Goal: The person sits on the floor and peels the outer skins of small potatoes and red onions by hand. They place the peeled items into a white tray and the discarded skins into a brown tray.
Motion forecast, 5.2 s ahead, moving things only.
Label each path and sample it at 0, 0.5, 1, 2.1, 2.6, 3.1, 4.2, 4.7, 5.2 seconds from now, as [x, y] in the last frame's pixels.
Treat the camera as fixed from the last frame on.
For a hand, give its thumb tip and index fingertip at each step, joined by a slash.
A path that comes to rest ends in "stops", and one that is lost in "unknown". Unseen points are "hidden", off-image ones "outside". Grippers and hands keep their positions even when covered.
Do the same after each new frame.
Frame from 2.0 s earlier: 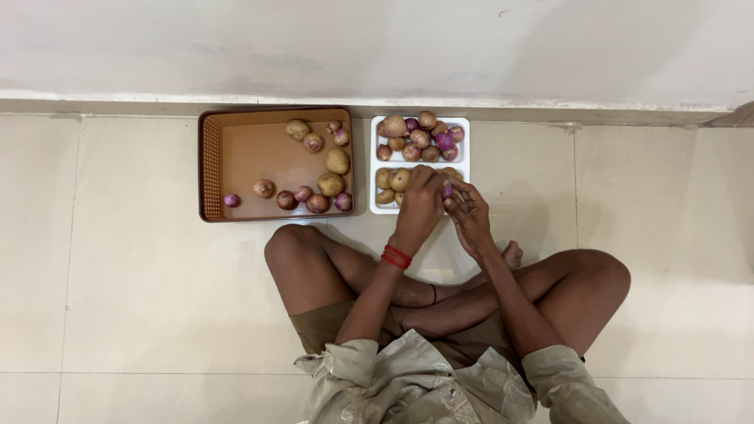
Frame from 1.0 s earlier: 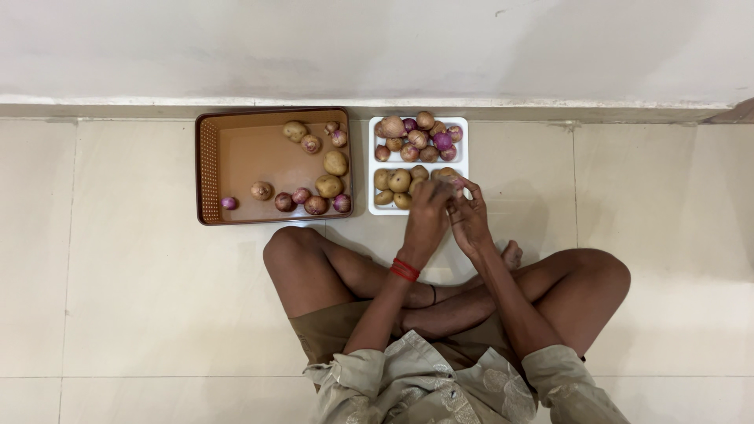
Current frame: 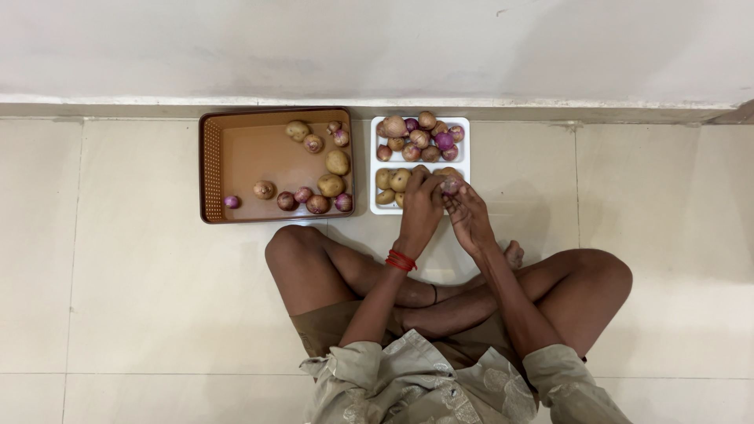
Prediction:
right hand: [465, 189]/[452, 181] [460, 191]/[452, 175] [459, 192]/[451, 175] [461, 191]/[452, 171] [466, 186]/[451, 181] [468, 189]/[452, 180] [456, 194]/[451, 173] [450, 197]/[455, 171] [446, 202]/[449, 178]

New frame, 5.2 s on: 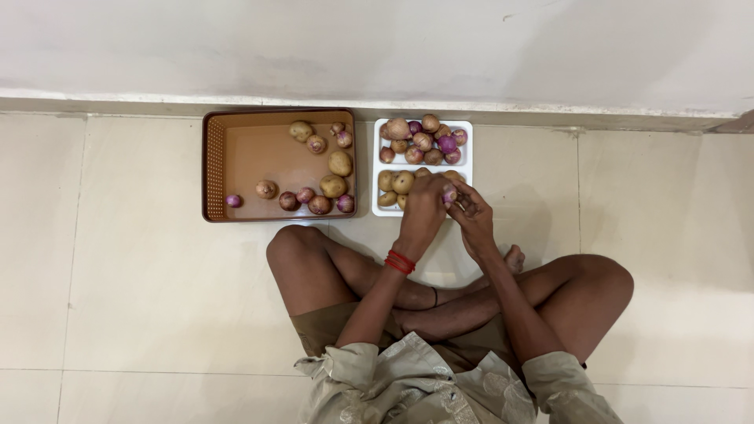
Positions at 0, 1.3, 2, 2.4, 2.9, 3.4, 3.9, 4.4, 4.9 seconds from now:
small purple onion: [449, 196] [453, 189] [457, 190] [451, 194] [449, 193] [448, 198] [451, 196] [453, 193] [463, 182]
left hand: [444, 198]/[449, 185] [438, 193]/[445, 182] [444, 210]/[456, 191] [437, 192]/[448, 179] [435, 194]/[446, 181] [436, 203]/[444, 184] [446, 193]/[451, 186] [448, 180]/[452, 174] [445, 191]/[455, 179]
right hand: [448, 206]/[452, 183] [458, 195]/[453, 176] [460, 197]/[455, 178] [455, 201]/[452, 182] [447, 205]/[451, 181] [444, 210]/[450, 184] [446, 208]/[453, 183] [452, 204]/[457, 180] [468, 194]/[466, 175]

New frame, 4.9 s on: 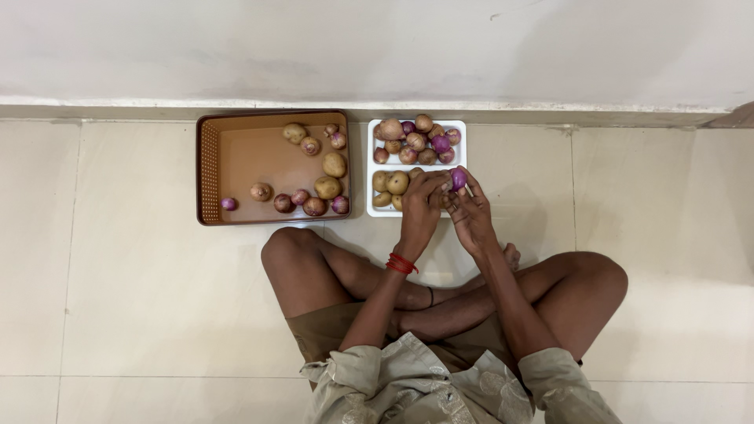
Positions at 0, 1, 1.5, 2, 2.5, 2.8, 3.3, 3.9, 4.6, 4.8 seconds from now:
small purple onion: [456, 179] hidden hidden [446, 190] [448, 197] [447, 196] [445, 194] stops
small grey cloth: [444, 184] hidden hidden [433, 190] [445, 188] [444, 188] [442, 187] [440, 186] [429, 200] [427, 203]
left hand: [438, 187]/[447, 175] [441, 208]/[457, 188] [445, 210]/[456, 194] [430, 185]/[440, 173] [441, 198]/[449, 183] [443, 211]/[452, 197] [437, 206]/[448, 189] [433, 187]/[445, 175] [432, 193]/[437, 187] [425, 197]/[427, 190]
right hand: [462, 190]/[459, 171] [449, 200]/[454, 178] [448, 205]/[454, 180] [449, 200]/[449, 175] [449, 199]/[450, 177] [448, 200]/[452, 176] [439, 208]/[449, 176] [442, 205]/[444, 181] [443, 200]/[456, 176] [441, 202]/[453, 177]

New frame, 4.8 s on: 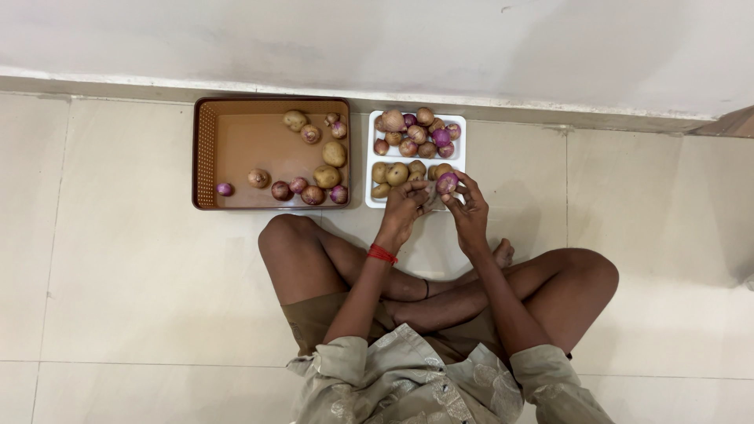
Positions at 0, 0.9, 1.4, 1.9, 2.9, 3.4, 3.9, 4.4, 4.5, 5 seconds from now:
small purple onion: [447, 184] [434, 194] [435, 183] [399, 147] [393, 151] stops
oval yellow potato: [295, 120] [295, 120] [295, 120] [295, 120] [295, 120] [295, 120] [289, 121] [302, 117] [327, 131] [416, 182]
small grey cloth: [428, 198] [406, 196] [382, 197] [374, 186] [363, 167] [370, 161] [376, 156] [384, 161] [386, 165] [397, 182]
left hand: [426, 192]/[429, 185] [398, 191]/[405, 180] [385, 193]/[387, 187] [376, 179]/[372, 177] [373, 162]/[371, 148] [379, 163]/[379, 161] [379, 156]/[378, 149] [382, 165]/[378, 155] [385, 174]/[371, 160] [399, 180]/[399, 170]
right hand: [443, 197]/[455, 172] [434, 206]/[437, 182] [433, 195]/[441, 170] [400, 159]/[396, 138] [347, 137]/[333, 125] [324, 134]/[308, 120] [305, 134]/[284, 122] [300, 131]/[297, 101] [331, 136]/[326, 113] [426, 185]/[419, 167]

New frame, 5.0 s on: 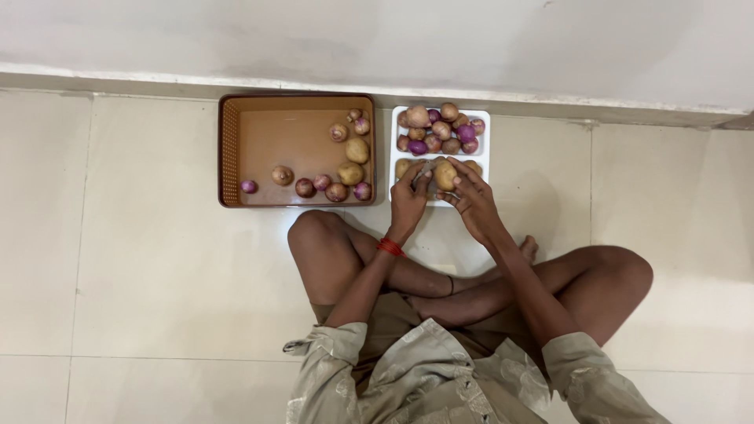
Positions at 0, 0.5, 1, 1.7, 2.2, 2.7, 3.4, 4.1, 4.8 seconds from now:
oval yellow potato: [445, 175] [452, 186] [450, 191] hidden hidden hidden [452, 181] [454, 186] [456, 186]
small grey cloth: [425, 175] [438, 186] [445, 180] hidden hidden hidden [449, 166] [451, 174] [455, 174]
left hand: [428, 174]/[426, 163] [443, 185]/[445, 169] [445, 186]/[451, 166] [450, 209]/[472, 188] [453, 201]/[474, 177] [456, 197]/[477, 174] [446, 171]/[449, 155] [443, 183]/[457, 168] [452, 197]/[471, 177]
right hand: [457, 179]/[449, 160] [462, 189]/[455, 171] [464, 190]/[453, 174] [472, 189]/[459, 177] [475, 179]/[462, 171] [477, 177]/[463, 168] [464, 182]/[456, 163] [464, 182]/[455, 166] [474, 179]/[467, 165]

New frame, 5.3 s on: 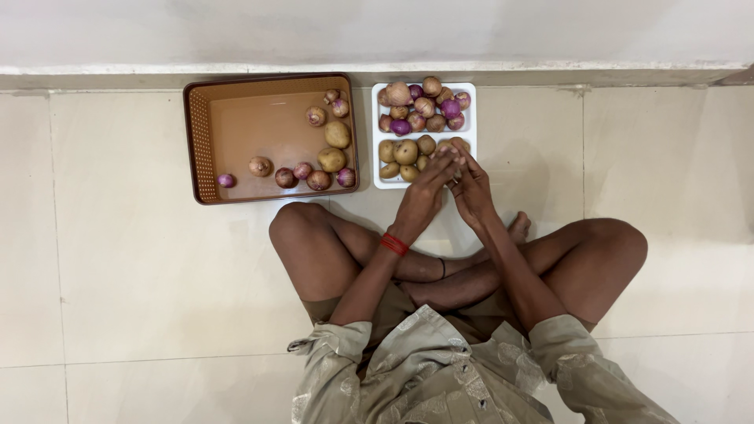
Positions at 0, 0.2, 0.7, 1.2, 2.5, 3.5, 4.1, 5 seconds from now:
small grey cloth: [443, 155] [444, 155] [429, 156] hidden [437, 153] [426, 159] hidden hidden
left hand: [437, 183]/[458, 161] [433, 169]/[448, 150] [430, 160]/[432, 144] [447, 180]/[459, 159] [430, 159]/[433, 142] [431, 156]/[437, 143] [434, 178]/[451, 156] [434, 174]/[453, 158]
right hand: [461, 158]/[453, 142] [456, 161]/[448, 144] [461, 158]/[446, 143] [467, 155]/[454, 148] [442, 173]/[443, 146] [440, 178]/[444, 149] [465, 160]/[450, 148] [465, 158]/[450, 143]

